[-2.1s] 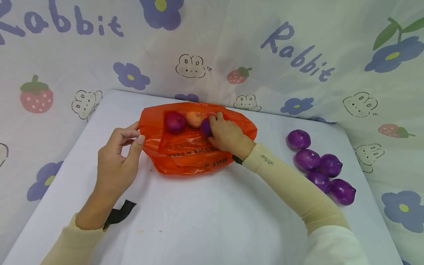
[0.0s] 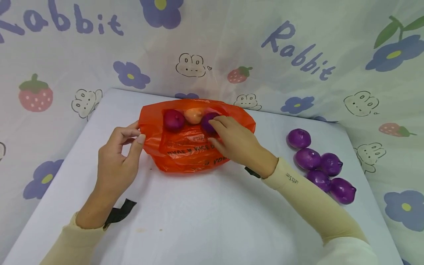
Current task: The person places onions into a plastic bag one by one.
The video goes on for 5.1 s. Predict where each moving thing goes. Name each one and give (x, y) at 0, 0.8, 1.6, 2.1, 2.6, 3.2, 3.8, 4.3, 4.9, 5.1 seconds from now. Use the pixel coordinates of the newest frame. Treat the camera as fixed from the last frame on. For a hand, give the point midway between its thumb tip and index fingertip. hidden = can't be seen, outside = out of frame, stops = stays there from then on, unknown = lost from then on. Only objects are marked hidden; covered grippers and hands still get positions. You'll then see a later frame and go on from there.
purple onion: (319, 181) (319, 181) (319, 181) (319, 181) (315, 177) (311, 184) (311, 184) (309, 181) (290, 166) (282, 160)
right hand: (203, 132) (250, 147) (287, 162) (299, 167) (304, 168) (303, 179) (305, 183) (300, 179) (281, 165) (273, 160)

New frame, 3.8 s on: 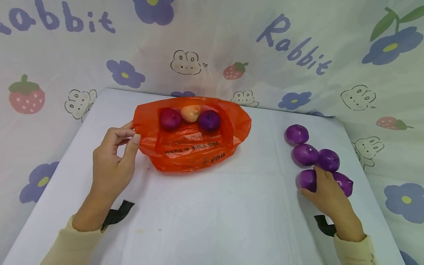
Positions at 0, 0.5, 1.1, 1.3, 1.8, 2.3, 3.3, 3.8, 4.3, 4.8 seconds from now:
purple onion: (309, 180) (307, 177) (287, 162) (279, 156) (262, 146) (242, 138) (203, 124) (176, 131) (170, 136) (169, 137)
right hand: (304, 179) (299, 176) (279, 162) (271, 157) (252, 148) (232, 139) (191, 129) (168, 135) (162, 139) (161, 140)

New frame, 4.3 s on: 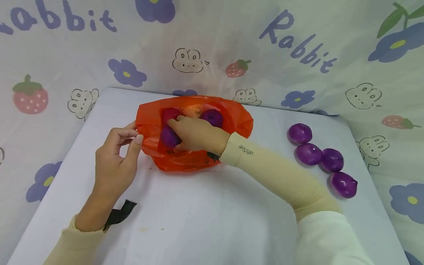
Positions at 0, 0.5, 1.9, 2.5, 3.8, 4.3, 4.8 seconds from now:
right hand: (163, 139) (162, 139) (165, 139) (170, 140) (190, 162) (205, 179) (232, 184)

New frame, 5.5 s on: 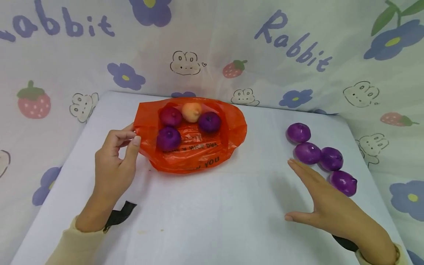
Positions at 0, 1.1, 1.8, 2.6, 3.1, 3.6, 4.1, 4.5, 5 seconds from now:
purple onion: (343, 183) (343, 183) (342, 182) (341, 183) (341, 183) (338, 185) (330, 182) (322, 179) (310, 177)
right hand: (280, 189) (340, 179) (344, 181) (342, 184) (341, 186) (339, 186) (326, 187) (320, 183) (306, 181)

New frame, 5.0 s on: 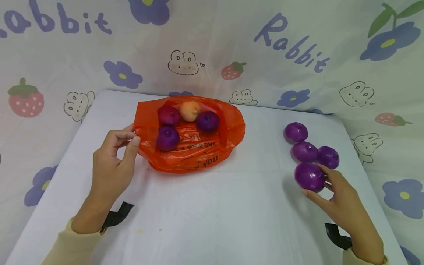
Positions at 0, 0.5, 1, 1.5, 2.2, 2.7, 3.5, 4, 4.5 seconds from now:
purple onion: (310, 177) (299, 174) (286, 164) (270, 154) (235, 139) (203, 135) (189, 134) stops
right hand: (304, 180) (294, 177) (281, 169) (266, 161) (231, 142) (199, 138) (183, 133) stops

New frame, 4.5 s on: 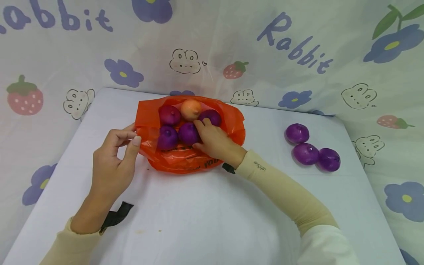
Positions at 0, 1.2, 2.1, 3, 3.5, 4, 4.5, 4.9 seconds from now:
right hand: (186, 133) (187, 130) (193, 149) (230, 163) (269, 152) (292, 151) (301, 150) (301, 151)

